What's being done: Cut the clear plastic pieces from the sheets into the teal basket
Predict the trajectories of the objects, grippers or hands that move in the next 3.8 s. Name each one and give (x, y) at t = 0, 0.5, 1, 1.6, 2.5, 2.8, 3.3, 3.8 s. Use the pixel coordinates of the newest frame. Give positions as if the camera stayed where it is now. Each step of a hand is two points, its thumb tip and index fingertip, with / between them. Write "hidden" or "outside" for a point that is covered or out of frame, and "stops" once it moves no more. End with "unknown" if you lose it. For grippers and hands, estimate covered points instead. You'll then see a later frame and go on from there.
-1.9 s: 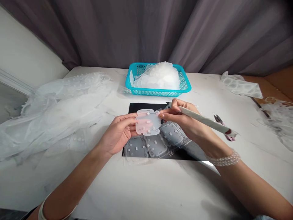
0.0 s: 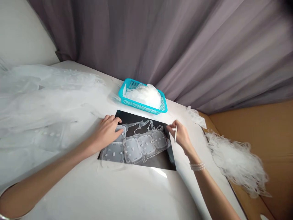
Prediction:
white-handled craft knife: (176, 133) (180, 140) (183, 140) (193, 147) (153, 133) (153, 138) (155, 148) (153, 146)
clear molded plastic sheet: (136, 145) (137, 143) (140, 137) (147, 143) (143, 142) stops
left hand: (122, 129)/(122, 124) (123, 123)/(120, 122) (120, 128)/(118, 123) (129, 125)/(134, 118) (128, 162)/(133, 146) (134, 159)/(133, 143) (133, 158)/(130, 146) (134, 158)/(132, 144)
right hand: (168, 127)/(175, 128) (168, 132)/(178, 134) (169, 133)/(179, 136) (179, 143)/(189, 144) (136, 137)/(132, 137) (136, 139)/(130, 138) (140, 142)/(133, 141) (136, 140)/(127, 138)

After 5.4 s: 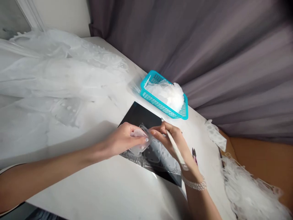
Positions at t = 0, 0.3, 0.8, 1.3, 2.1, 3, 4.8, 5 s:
white-handled craft knife: (174, 145) (163, 139) (184, 150) (187, 148) (196, 155) (177, 155) (219, 185) (211, 180)
clear square plastic piece: (141, 140) (139, 132) (140, 131) (142, 131) (149, 125) (146, 131) hidden hidden
left hand: (148, 139)/(148, 143) (144, 129)/(144, 132) (147, 123)/(152, 120) (146, 121)/(151, 120) (141, 115)/(145, 126) (139, 121)/(142, 114) (137, 129)/(130, 131) unknown
right hand: (153, 129)/(160, 137) (154, 127)/(164, 136) (155, 130)/(172, 139) (157, 128)/(174, 139) (165, 131)/(183, 143) (158, 139)/(171, 150) (207, 166)/(195, 157) (194, 160)/(185, 154)

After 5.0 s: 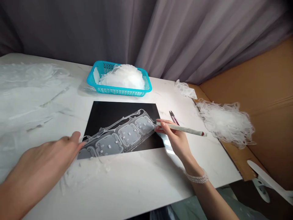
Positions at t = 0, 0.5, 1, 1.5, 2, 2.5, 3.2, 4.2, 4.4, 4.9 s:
white-handled craft knife: (179, 128) (156, 134) (157, 154) (150, 150) (187, 116) (207, 161) (156, 150) (173, 139) (173, 153) (176, 146)
clear molded plastic sheet: (117, 139) (110, 135) (109, 136) (111, 133) (119, 131) (105, 151) stops
clear square plastic piece: hidden (139, 123) (139, 123) (141, 121) (160, 118) (138, 135) (121, 145) (128, 135) (127, 134) (130, 130)
right hand: (162, 122)/(157, 121) (141, 129)/(139, 131) (144, 137)/(140, 137) (140, 134)/(135, 129) (175, 113)/(169, 112) (168, 140)/(156, 135) (135, 133)/(149, 139) (154, 116)/(168, 125) (139, 128)/(161, 137) (144, 124)/(165, 134)

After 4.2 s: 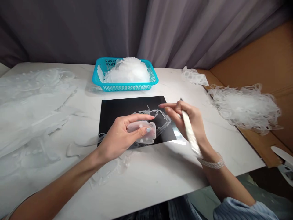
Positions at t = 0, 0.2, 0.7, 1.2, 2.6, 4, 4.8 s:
white-handled craft knife: (190, 131) (193, 146) (195, 139) (196, 132) (174, 137) (167, 119) (163, 117)
clear molded plastic sheet: (124, 137) (124, 137) (124, 137) (124, 137) (124, 137) (127, 143) (124, 126)
clear square plastic piece: (143, 131) (142, 131) (144, 126) (147, 126) (138, 121) hidden hidden
left hand: (153, 126)/(154, 119) (151, 124)/(150, 112) (143, 116)/(150, 114) (140, 115)/(149, 117) (131, 116)/(138, 101) (131, 112)/(132, 116) (140, 137)/(143, 125)
right hand: (166, 109)/(182, 117) (153, 123)/(176, 130) (157, 118)/(180, 127) (159, 116)/(178, 123) (158, 125)/(170, 137) (165, 113)/(170, 114) (147, 115)/(142, 116)

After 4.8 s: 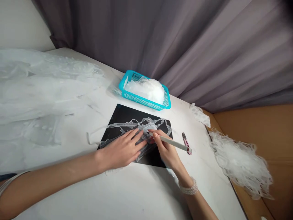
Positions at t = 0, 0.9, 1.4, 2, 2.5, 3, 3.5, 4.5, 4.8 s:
white-handled craft knife: (170, 142) (166, 160) (159, 165) (217, 141) (209, 176) (174, 164) (183, 155) (181, 161) (168, 147)
clear molded plastic sheet: (130, 134) (130, 136) (131, 134) (134, 135) (132, 137) (132, 137) (132, 137) (132, 137) (135, 144)
clear square plastic piece: (150, 130) (150, 130) (149, 131) (181, 131) (144, 157) (144, 154) (147, 143) (161, 133) (156, 133)
left hand: (140, 152)/(147, 141) (139, 152)/(145, 140) (139, 152)/(143, 142) (139, 154)/(146, 141) (152, 130)/(159, 149) (154, 152)/(156, 148) (152, 139)/(150, 146) (156, 128)/(150, 117) (145, 137)/(150, 133)
right hand: (156, 134)/(149, 132) (152, 146)/(146, 143) (148, 144)/(142, 137) (193, 132)/(191, 131) (181, 159)/(169, 150) (150, 145)/(164, 149) (163, 136)/(176, 142) (167, 142)/(178, 146) (162, 134)/(171, 138)

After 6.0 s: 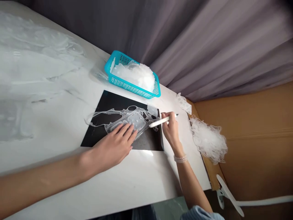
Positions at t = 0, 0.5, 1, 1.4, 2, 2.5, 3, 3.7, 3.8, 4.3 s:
white-handled craft knife: (162, 121) (157, 130) (152, 132) (150, 146) (142, 154) (175, 123) (194, 131) (172, 126) (174, 127) (178, 129)
clear molded plastic sheet: (126, 122) (123, 120) (122, 119) (122, 120) (124, 119) (123, 122) (122, 120) (117, 120) stops
clear square plastic piece: (136, 120) (136, 120) (136, 120) (136, 120) (134, 120) (147, 121) (166, 127) (142, 127) (142, 126) (139, 129)
left hand: (131, 142)/(137, 129) (129, 151)/(132, 132) (129, 150)/(132, 131) (128, 155)/(130, 136) (129, 150)/(127, 131) (130, 148)/(129, 129) (132, 137)/(133, 131) (129, 127)/(131, 134) (127, 125)/(131, 132) (123, 125)/(128, 109)
right hand: (163, 115)/(163, 117) (138, 126)/(132, 125) (135, 127)/(129, 127) (135, 134)/(128, 130) (131, 134)/(124, 126) (159, 119)/(157, 115) (184, 123)/(181, 122) (164, 120)/(155, 119) (165, 122)/(157, 122) (168, 128)/(156, 136)

